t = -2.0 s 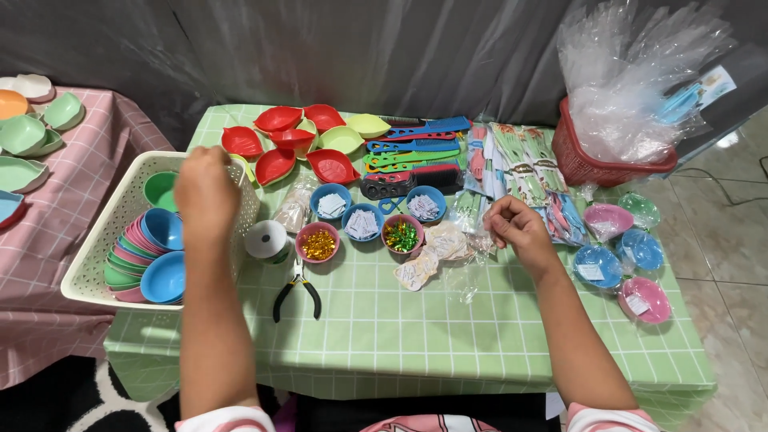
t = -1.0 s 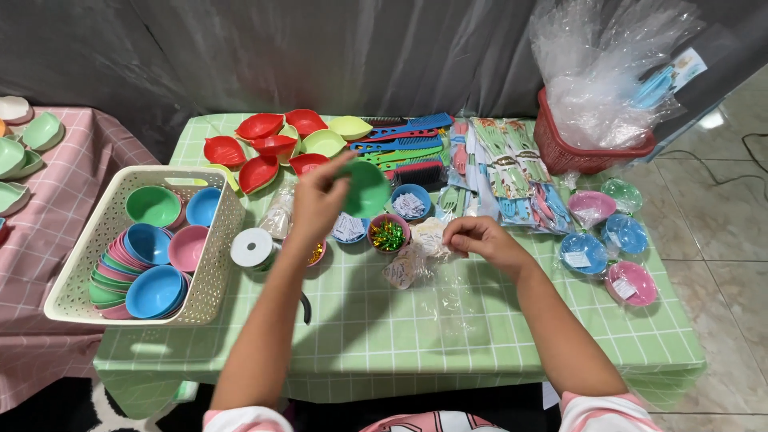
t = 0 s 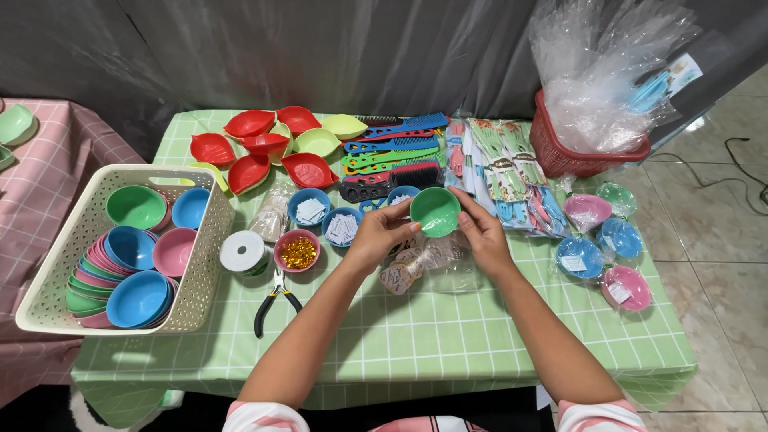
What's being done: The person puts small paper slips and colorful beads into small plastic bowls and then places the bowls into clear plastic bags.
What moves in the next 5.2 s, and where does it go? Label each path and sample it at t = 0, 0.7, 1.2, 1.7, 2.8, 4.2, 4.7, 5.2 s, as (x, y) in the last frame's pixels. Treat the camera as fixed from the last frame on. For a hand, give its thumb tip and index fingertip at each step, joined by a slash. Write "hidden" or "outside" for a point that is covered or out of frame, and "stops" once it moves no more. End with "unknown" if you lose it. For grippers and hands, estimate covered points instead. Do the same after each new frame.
small green plastic bowl: (434, 212) (448, 220) (443, 224) (441, 224) (424, 241) (447, 232) (439, 250) (439, 270)
clear plastic bag: (446, 262) (451, 264) (449, 267) (449, 267) (437, 277) (453, 274) (442, 273) (438, 280)
small white paper slip: hidden hidden hidden hidden (418, 222) (441, 234) (435, 248) (433, 275)
left hand: (423, 228)/(416, 197) (359, 198)/(361, 186) (309, 209)/(299, 198) (302, 201)/(298, 201) (408, 222)/(415, 215) (387, 214)/(393, 201) (428, 238)/(427, 225) (434, 230)/(421, 229)
right hand: (461, 213)/(452, 189) (467, 213)/(462, 195) (459, 213)/(457, 197) (458, 214)/(454, 199) (436, 230)/(432, 214) (460, 213)/(457, 207) (450, 221)/(449, 227) (461, 222)/(453, 234)

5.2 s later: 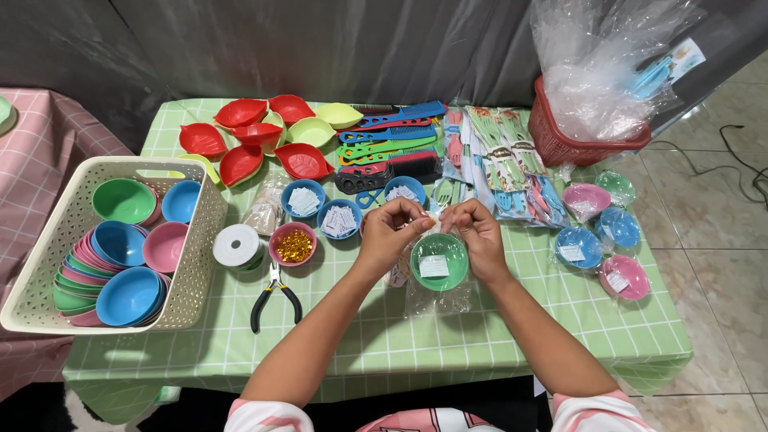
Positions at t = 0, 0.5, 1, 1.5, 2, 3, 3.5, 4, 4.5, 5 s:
small green plastic bowl: (439, 262) (421, 287) (432, 257) (419, 228) (412, 248) (432, 243) (427, 256) (423, 254) (424, 258) (432, 253)
clear plastic bag: (438, 271) (421, 275) (436, 248) (423, 226) (415, 244) (432, 239) (427, 250) (423, 249) (424, 251) (431, 245)
small white paper slip: (433, 266) (418, 282) (431, 261) (423, 233) (411, 251) (431, 245) (430, 265) (420, 260) (426, 267) hidden
left hand: (434, 221)/(421, 220) (430, 217)/(417, 219) (451, 236)/(446, 231) (426, 212)/(424, 201) (416, 212)/(388, 165) (432, 218)/(428, 204) (429, 214)/(430, 205) (430, 220)/(432, 214) (426, 214)/(426, 207) (432, 229)/(433, 221)
right hand: (462, 213)/(453, 225) (431, 248)/(437, 247) (455, 225)/(466, 213) (446, 233)/(440, 197) (425, 244)/(423, 215) (447, 213)/(429, 209) (438, 223)/(427, 229) (436, 226)/(425, 221) (421, 231)/(420, 230) (439, 219)/(431, 226)

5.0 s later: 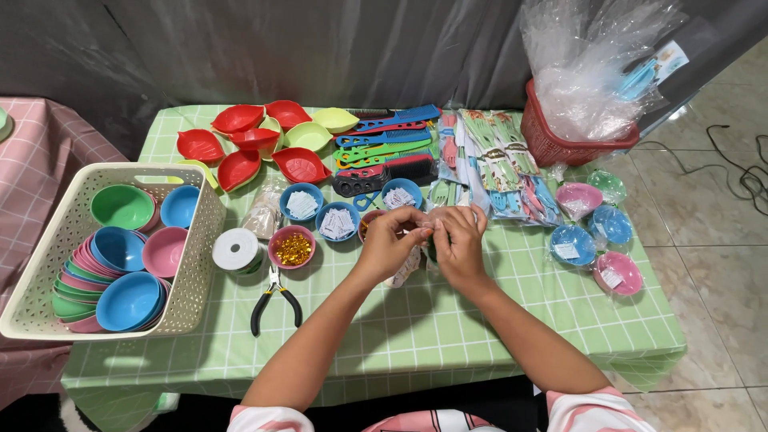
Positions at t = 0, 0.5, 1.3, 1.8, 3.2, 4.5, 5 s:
small green plastic bowl: (430, 253) hidden hidden (459, 269) (428, 258) (418, 264) (418, 253)
clear plastic bag: (428, 245) (425, 225) (429, 232) (461, 274) (428, 252) (419, 258) (419, 249)
left hand: (429, 229)/(430, 222) (417, 220)/(424, 212) (432, 224)/(431, 221) (379, 231)/(383, 230) (419, 231)/(424, 225) (424, 239)/(422, 231) (419, 230)/(415, 226)
right hand: (436, 219)/(428, 227) (422, 234)/(428, 229) (431, 236)/(430, 232) (446, 243)/(450, 252) (425, 233)/(423, 225) (434, 230)/(433, 206) (426, 240)/(428, 228)

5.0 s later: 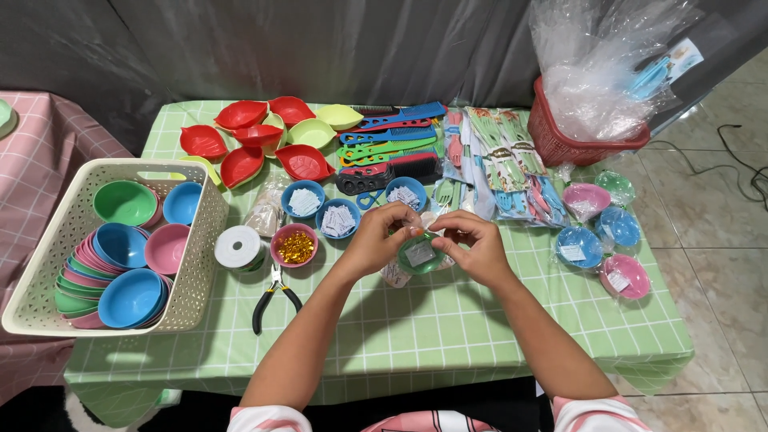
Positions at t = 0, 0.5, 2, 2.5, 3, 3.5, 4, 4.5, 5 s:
small green plastic bowl: (421, 253) (424, 255) (434, 268) (438, 263) (442, 260) (437, 255) stops
clear plastic bag: (422, 248) (424, 250) (436, 260) (439, 258) (443, 254) (437, 250) (447, 250) stops
small white paper slip: (419, 254) (422, 256) (432, 272) (439, 271) (436, 266) (428, 263) hidden hidden hidden
left hand: (422, 230)/(419, 225) (423, 226)/(419, 227) (429, 249)/(429, 236) (429, 235)/(429, 231) (434, 241)/(436, 233) (430, 232)/(436, 231) (445, 235)/(449, 235) (449, 237)/(446, 230) (451, 237)/(448, 231)
right hand: (429, 240)/(432, 228) (433, 234)/(428, 232) (427, 243)/(432, 245) (433, 236)/(437, 239) (438, 231)/(444, 234) (438, 223)/(443, 227) (450, 217)/(450, 220) (452, 216)/(458, 225) (450, 218)/(451, 227)

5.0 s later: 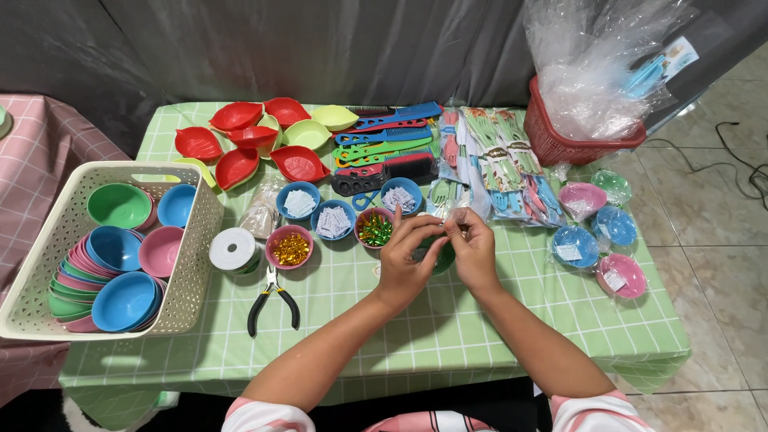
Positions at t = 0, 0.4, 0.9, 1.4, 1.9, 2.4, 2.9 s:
left hand: (445, 237)/(443, 231) (440, 234)/(440, 232) (444, 238)/(448, 238) (444, 235)/(439, 227) (433, 228)/(439, 227) (446, 239)/(449, 235) (446, 234)/(443, 233)

